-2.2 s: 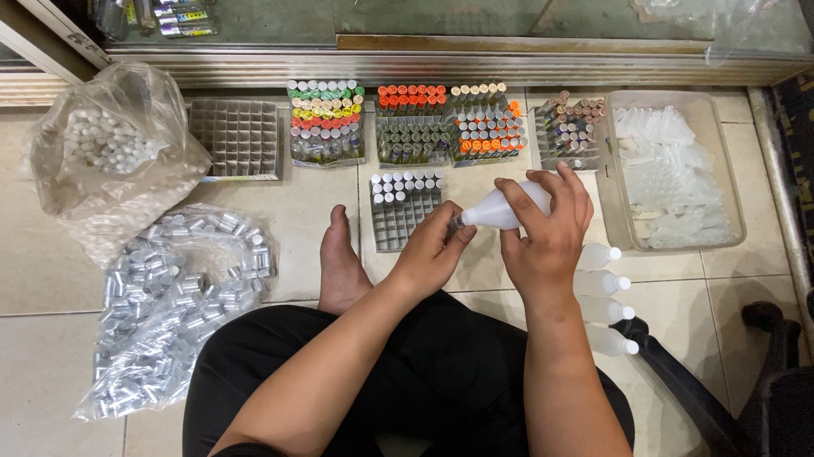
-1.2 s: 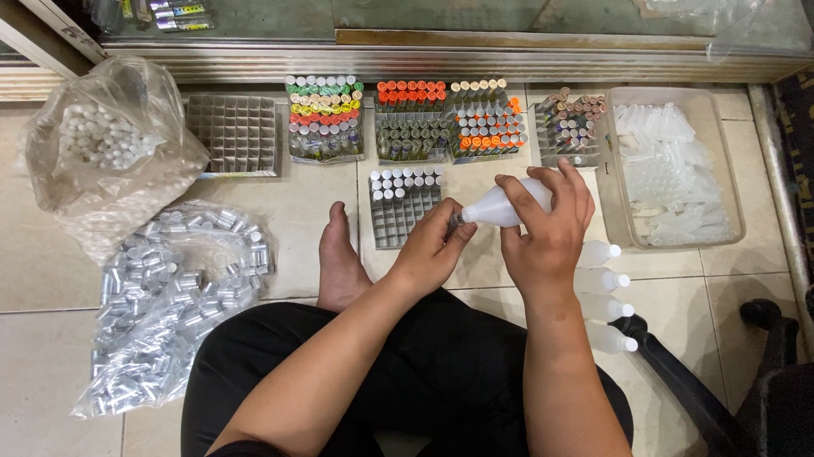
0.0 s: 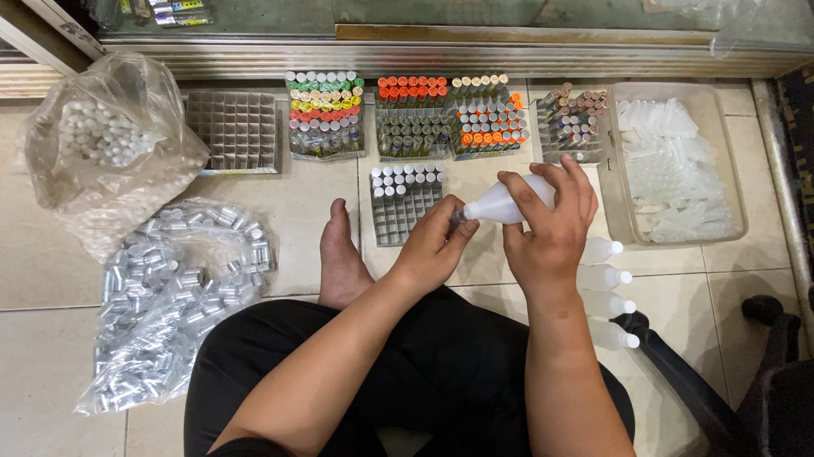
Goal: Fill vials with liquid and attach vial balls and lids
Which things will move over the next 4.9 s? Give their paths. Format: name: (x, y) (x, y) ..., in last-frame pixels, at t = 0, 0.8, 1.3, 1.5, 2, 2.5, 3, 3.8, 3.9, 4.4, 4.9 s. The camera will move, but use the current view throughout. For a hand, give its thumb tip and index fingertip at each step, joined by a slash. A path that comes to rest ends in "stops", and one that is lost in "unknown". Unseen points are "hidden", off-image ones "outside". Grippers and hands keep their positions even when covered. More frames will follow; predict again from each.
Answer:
white plastic squeeze bottle: (509, 201) (508, 201) (508, 201) (509, 200) (508, 202) (509, 201) (496, 206) (508, 207) (502, 207) stops
small clear glass vial: (458, 216) (458, 218) (458, 218) (459, 217) (458, 219) (458, 218) (459, 218) (511, 206) (522, 220) (521, 285) (425, 326)
left hand: (474, 220)/(465, 226) (475, 219)/(466, 227) (475, 220)/(467, 226) (475, 220)/(466, 226) (475, 220)/(466, 226) (475, 220)/(466, 226) (483, 227)/(468, 221) (526, 220)/(536, 217) (537, 234)/(548, 228) (543, 303)/(550, 281) (465, 355)/(477, 328)
right hand: (512, 199)/(500, 178) (514, 199)/(502, 179) (516, 199)/(501, 178) (516, 200)/(501, 178) (514, 199)/(501, 178) (514, 199)/(502, 178) (483, 222)/(489, 176) (486, 222)/(502, 193) (482, 222)/(498, 192) (482, 228)/(495, 196) (528, 241)/(536, 206)

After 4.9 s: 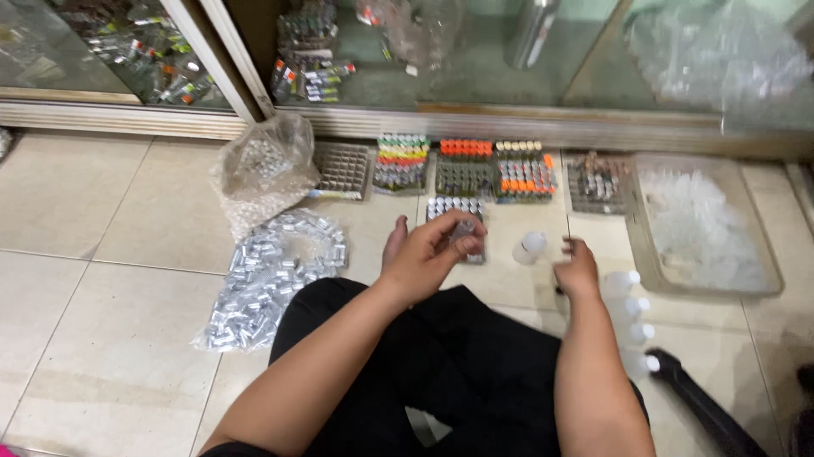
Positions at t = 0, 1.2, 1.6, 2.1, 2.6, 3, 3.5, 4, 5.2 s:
small clear glass vial: (463, 230) (229, 182) (236, 177) (242, 184) (333, 198) (463, 223) (500, 243) (481, 241) (466, 252)
white roller ball insert: hidden hidden hidden (264, 146) (344, 185) (481, 213) (511, 232) (491, 229) hidden
left hand: (485, 246)/(494, 237) (240, 183)/(236, 165) (247, 181)/(236, 161) (254, 186)/(243, 166) (345, 204)/(342, 182) (477, 231)/(479, 212) (514, 250)/(516, 232) (497, 245)/(503, 233) (469, 253)/(473, 254)
right hand: (561, 266)/(569, 239) (275, 162)/(277, 159) (272, 160)/(276, 160) (266, 150)/(259, 142) (346, 186)/(344, 178) (486, 219)/(483, 208) (513, 236)/(511, 225) (493, 231)/(489, 228) (474, 253)/(471, 257)

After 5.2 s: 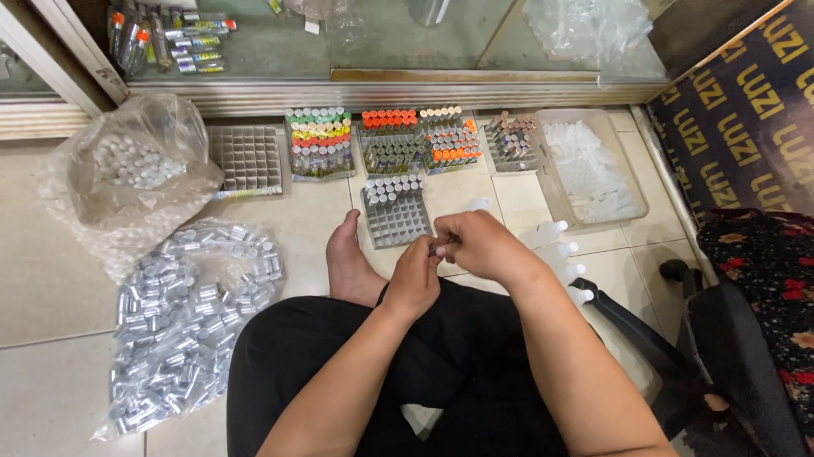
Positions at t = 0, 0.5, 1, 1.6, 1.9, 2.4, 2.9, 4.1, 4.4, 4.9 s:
small clear glass vial: (434, 249) (434, 249) (434, 246) (429, 246) (439, 261) (419, 255) (231, 296) (188, 292) (213, 278) (417, 213)
white roller ball insert: hidden hidden (448, 239) (440, 235) (449, 238) (426, 239) (230, 285) (189, 282) (214, 269) (422, 203)
silver vial lid: hidden hidden hidden hidden hidden hidden hidden hidden (261, 245) (446, 194)
left hand: (439, 250)/(441, 249) (436, 254)/(440, 250) (446, 247)/(444, 241) (430, 243)/(446, 234) (436, 248)/(444, 247) (419, 249)/(415, 249) (235, 304)/(230, 291) (194, 293)/(180, 286) (219, 283)/(206, 272) (410, 222)/(410, 208)
right hand: (445, 249)/(443, 254) (444, 250)/(442, 254) (456, 239)/(444, 231) (461, 248)/(446, 232) (460, 246)/(454, 232) (421, 245)/(432, 250) (249, 269)/(247, 267) (229, 283)/(221, 278) (262, 245)/(262, 238) (454, 201)/(439, 180)

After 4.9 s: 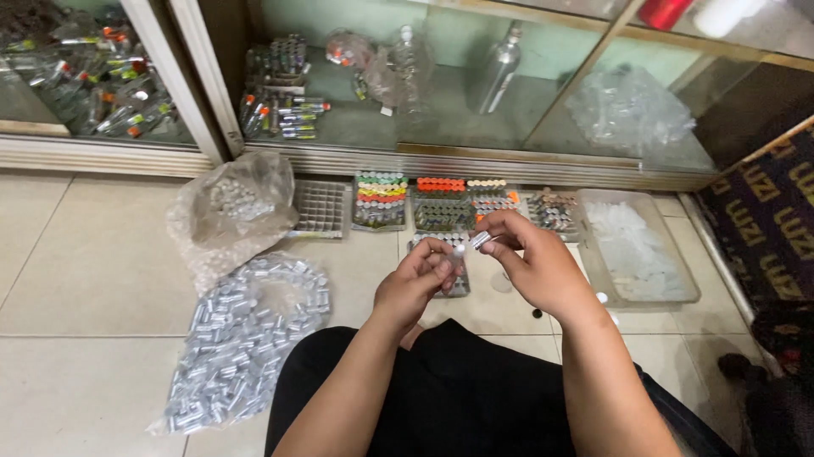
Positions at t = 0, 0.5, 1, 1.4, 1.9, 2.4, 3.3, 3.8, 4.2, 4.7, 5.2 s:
small clear glass vial: (454, 258) (477, 296) (476, 301) (473, 303) (478, 313) (479, 309) (478, 314) (482, 326) (479, 316) (473, 312) (483, 316)
silver vial lid: (480, 240) (492, 292) (487, 296) (482, 296) (489, 305) (491, 305) (490, 309) (494, 321) (490, 311) (486, 306) (494, 305)
left hand: (447, 264)/(448, 253) (484, 299)/(483, 288) (478, 301)/(476, 296) (473, 300)/(470, 298) (477, 305)/(474, 310) (482, 309)/(478, 305) (481, 309)/(477, 311) (484, 324)/(480, 320) (482, 315)/(477, 314) (474, 311)/(469, 313) (479, 311)/(476, 308)
right hand: (486, 247)/(475, 228) (505, 293)/(500, 288) (495, 295)/(496, 295) (492, 295)/(491, 299) (496, 303)/(495, 305) (501, 296)/(498, 298) (492, 306)/(491, 307) (495, 328)/(499, 325) (491, 318)/(494, 314) (481, 307)/(483, 306) (501, 316)/(500, 284)

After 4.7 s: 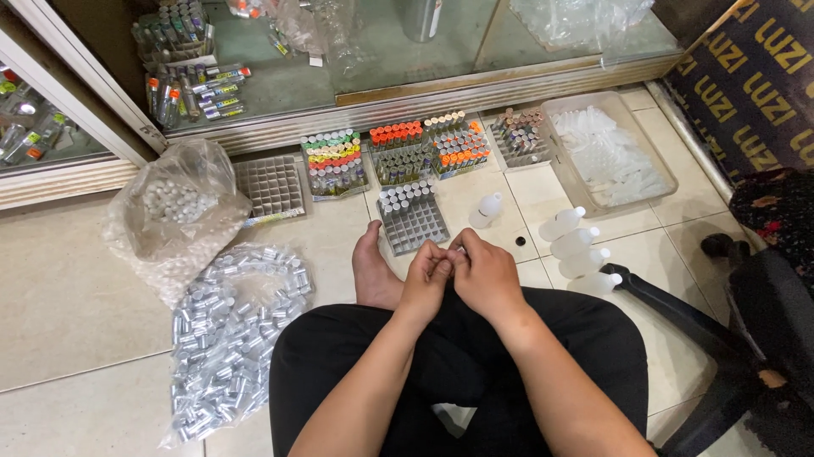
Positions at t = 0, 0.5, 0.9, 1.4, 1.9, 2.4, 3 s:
small clear glass vial: (449, 259) (459, 261) (470, 264) (506, 231) (573, 210) (487, 223) (483, 227)
silver vial lid: (459, 251) (466, 248) (479, 252) (533, 230) (623, 204) (515, 215) (511, 217)
left hand: (450, 258)/(445, 262) (454, 257)/(451, 254) (467, 262)/(461, 261) (433, 228)/(433, 234) (398, 196)/(462, 190) (424, 186)/(478, 184) (420, 193)/(475, 183)
right hand: (454, 253)/(456, 252) (473, 259)/(468, 226) (489, 252)/(490, 215) (520, 219)/(530, 217) (570, 213)/(598, 204) (491, 221)/(506, 211) (518, 213)/(532, 199)

